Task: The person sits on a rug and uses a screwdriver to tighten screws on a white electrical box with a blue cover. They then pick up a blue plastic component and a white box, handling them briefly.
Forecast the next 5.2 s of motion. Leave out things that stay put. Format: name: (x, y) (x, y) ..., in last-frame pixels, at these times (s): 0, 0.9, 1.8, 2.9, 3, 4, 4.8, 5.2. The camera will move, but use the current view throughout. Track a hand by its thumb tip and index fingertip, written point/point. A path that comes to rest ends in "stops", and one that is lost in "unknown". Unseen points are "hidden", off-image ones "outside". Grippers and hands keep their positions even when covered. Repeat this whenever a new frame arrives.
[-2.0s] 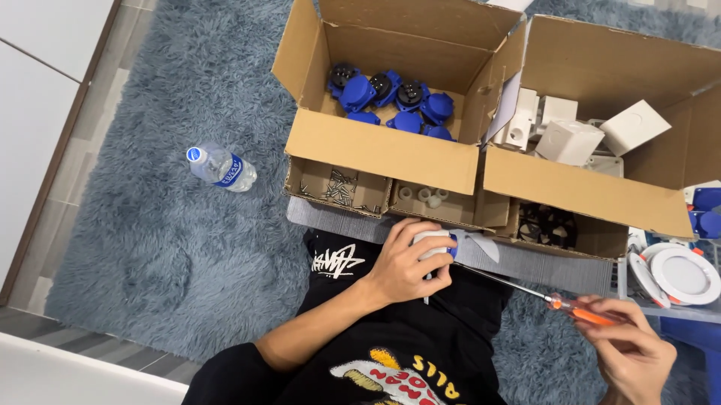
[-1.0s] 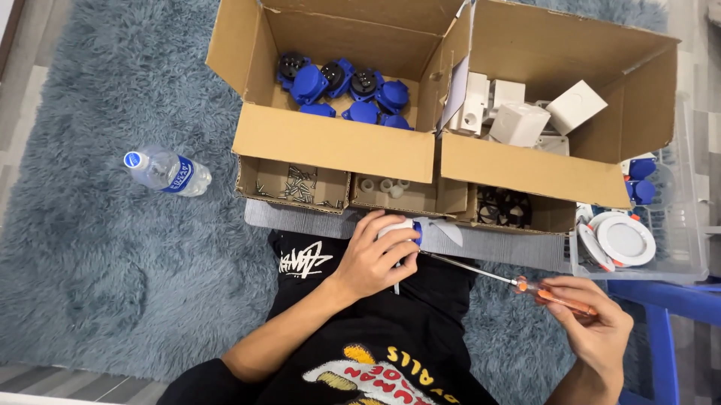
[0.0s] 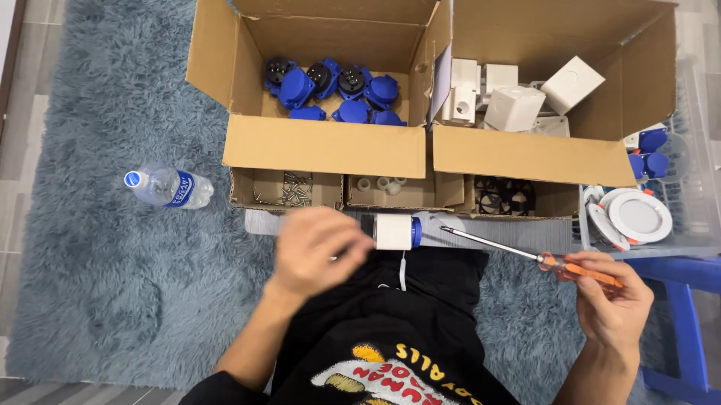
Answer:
orange-handled screwdriver: (539, 259) (523, 262) (503, 262) (511, 261) (512, 261) (497, 262) stops
blue and black lidded socket: (416, 232) (419, 231) (418, 231) (437, 230) (436, 230) (430, 228) stops
white electrical box: (393, 232) (396, 227) (397, 228) (413, 229) (412, 229) stops
left hand: (372, 240)/(360, 239) (404, 249)/(412, 240) (416, 252)/(418, 238) (426, 250)/(433, 240) (425, 250)/(432, 240) (417, 246)/(428, 237) stops
right hand: (581, 278)/(586, 267) (570, 276)/(570, 265) (544, 270)/(541, 261) (537, 277)/(543, 267) (546, 275)/(541, 257) (529, 265)/(526, 257) (529, 270)/(530, 258) (532, 257)/(521, 257)

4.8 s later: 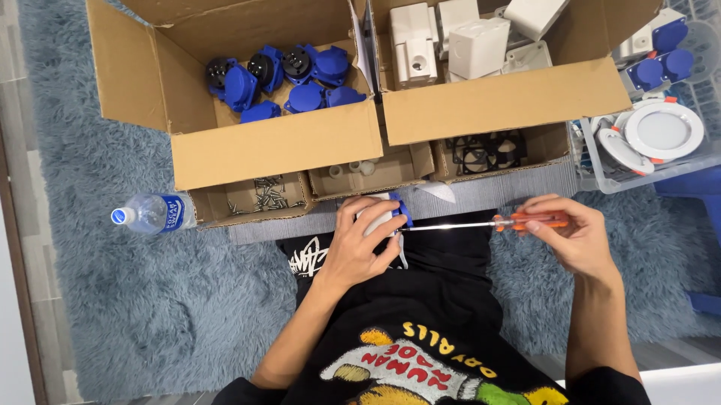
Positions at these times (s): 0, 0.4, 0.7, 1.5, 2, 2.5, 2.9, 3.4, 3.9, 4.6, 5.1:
orange-handled screwdriver: (492, 224) (492, 226) (492, 224) (491, 222) (491, 225) (494, 227) (501, 226) (506, 203) (485, 200) (480, 204) (480, 204)
blue and black lidded socket: (401, 209) (401, 209) (399, 209) (398, 211) (397, 212) (396, 213) (388, 211) (372, 234) (377, 233) (377, 246) (382, 242)
white electrical box: (381, 214) (380, 214) (379, 214) (378, 215) (376, 217) (376, 217) (368, 215) (348, 236) (358, 233) (378, 248) (387, 247)
left hand: (395, 229)/(403, 219) (396, 229)/(402, 220) (395, 229)/(401, 220) (391, 232)/(398, 223) (390, 230)/(397, 224) (393, 229)/(398, 225) (395, 227)/(396, 225) (311, 233)/(311, 231) (384, 266)/(372, 249) (397, 266)/(374, 251) (393, 267)/(385, 220)
right hand: (528, 227)/(528, 214) (530, 213)/(519, 214) (528, 230)/(527, 219) (526, 232)/(531, 214) (527, 228)/(529, 214) (536, 224)/(528, 219) (546, 227)/(539, 223) (547, 212)/(546, 200) (518, 215)/(518, 201) (498, 227)/(495, 224) (394, 258)/(399, 213)

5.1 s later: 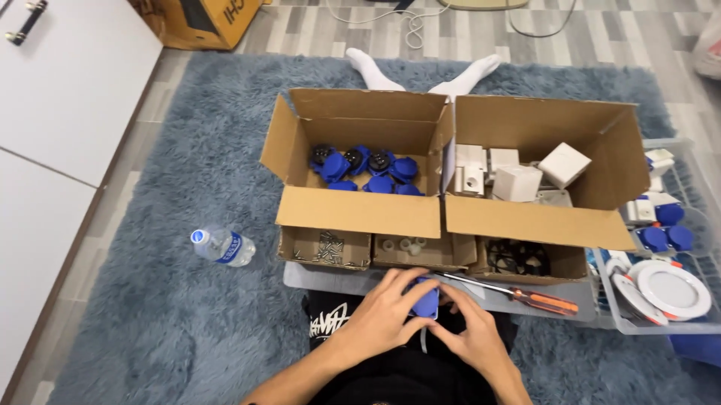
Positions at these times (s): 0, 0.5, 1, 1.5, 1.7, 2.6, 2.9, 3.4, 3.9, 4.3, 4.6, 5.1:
orange-handled screwdriver: (513, 292) (513, 292) (513, 292) (513, 292) (513, 292) (513, 292) (504, 288) (503, 293) (487, 279) (483, 278) (487, 277) (476, 281)
blue and black lidded socket: (426, 299) (423, 298) (424, 301) (433, 308) (431, 308) (372, 261) (367, 256) (373, 256) (392, 246) (398, 247) stops
white electrical box: (426, 308) (427, 298) (428, 287) (420, 291) stops
left hand: (434, 320)/(435, 279) (430, 322)/(435, 289) (430, 325)/(426, 299) (435, 333)/(433, 308) (435, 335)/(432, 307) (363, 281)/(361, 251) (353, 272)/(366, 248) (360, 262)/(378, 244) (375, 236)/(401, 230) (383, 240)/(408, 231) (394, 238)/(416, 235) (398, 238)/(412, 237)
right hand: (428, 323)/(439, 283) (426, 320)/(436, 283) (440, 322)/(452, 283) (454, 300)/(444, 292) (456, 304)/(447, 300) (534, 290)/(531, 286) (485, 294)/(485, 282) (510, 298)/(493, 285) (494, 286)/(484, 273) (478, 277)/(459, 268) (485, 272)/(460, 267) (479, 279)/(451, 269)

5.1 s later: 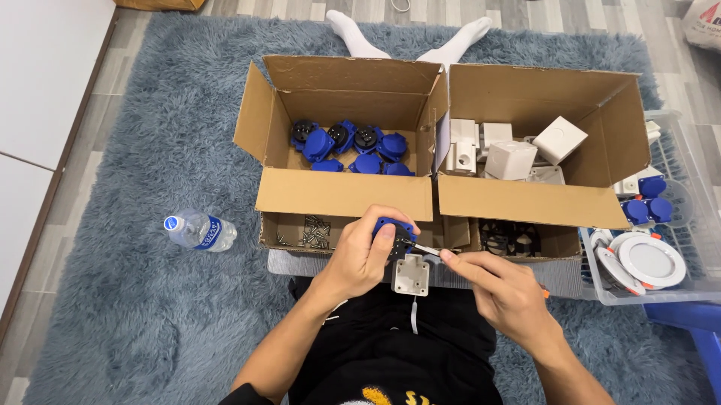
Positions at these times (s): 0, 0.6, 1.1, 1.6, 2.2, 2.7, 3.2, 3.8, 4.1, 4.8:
orange-handled screwdriver: (473, 267) (472, 266) (472, 263) (463, 272) (469, 271) (462, 271) (468, 268) (461, 270) (460, 274) (444, 288)
blue and black lidded socket: (395, 239) (391, 233) (393, 231) (388, 238) (394, 238) (391, 234) (368, 224) (377, 225) (370, 238) (413, 249)
left hand: (392, 225)/(406, 223) (387, 222)/(403, 215) (386, 214)/(402, 216) (383, 226)/(401, 219) (391, 223)/(408, 222) (385, 222)/(401, 217) (360, 215)/(378, 203) (389, 247)/(387, 207) (356, 217)/(383, 214) (397, 237)/(427, 221)
right hand: (475, 264)/(447, 256) (472, 261)/(442, 254) (469, 256)/(438, 253) (456, 276)/(439, 265) (468, 265)/(440, 263) (450, 268)/(431, 262) (458, 263)/(440, 254) (452, 270)/(444, 257) (449, 274)/(444, 257) (418, 267)/(429, 237)

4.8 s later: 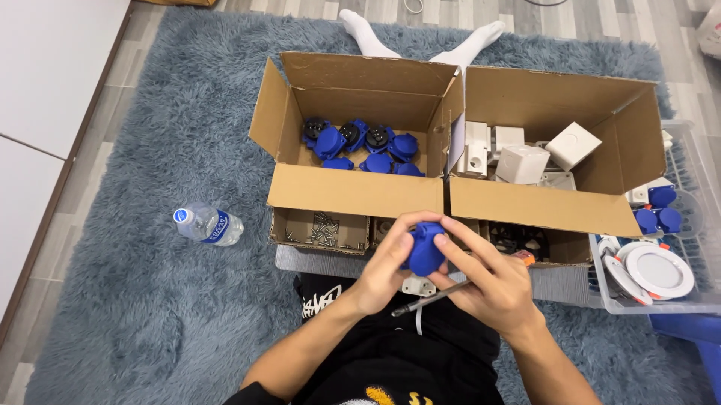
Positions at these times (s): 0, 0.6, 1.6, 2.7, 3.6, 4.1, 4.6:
orange-handled screwdriver: (456, 288) (495, 274) (465, 303) (468, 303) (415, 328) (406, 317) (406, 314)
blue and black lidded socket: (425, 249) (420, 259) (423, 254) (410, 240) (371, 198) (344, 159) (404, 122)
left hand: (410, 236)/(439, 221) (400, 232)/(446, 236) (404, 232)/(440, 216) (433, 264)/(409, 229) (352, 191)/(381, 167) (373, 180)/(338, 132) (365, 161)/(352, 130)
right hand: (429, 267)/(441, 237) (452, 270)/(447, 244) (428, 276)/(444, 235) (427, 277)/(447, 238) (407, 335)/(408, 328) (394, 315)/(406, 322) (394, 315)/(405, 318)

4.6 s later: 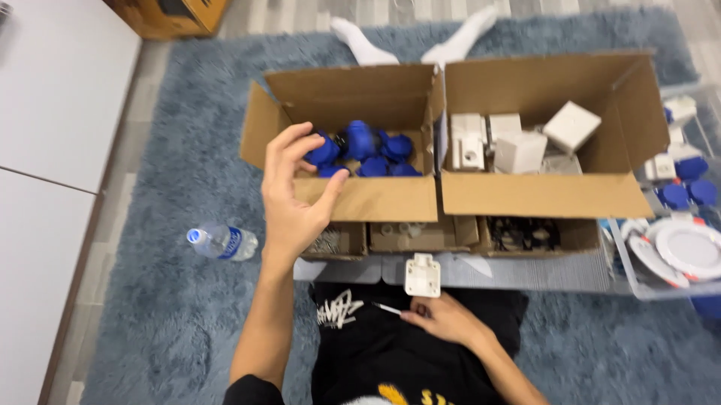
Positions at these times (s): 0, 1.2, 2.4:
white electrical box: (422, 277) (435, 291) (435, 302)
left hand: (342, 170)/(323, 142) (445, 321)/(426, 273) (423, 332)/(421, 265)
right hand: (404, 316)/(416, 318) (450, 313)/(449, 276) (430, 326)/(449, 270)

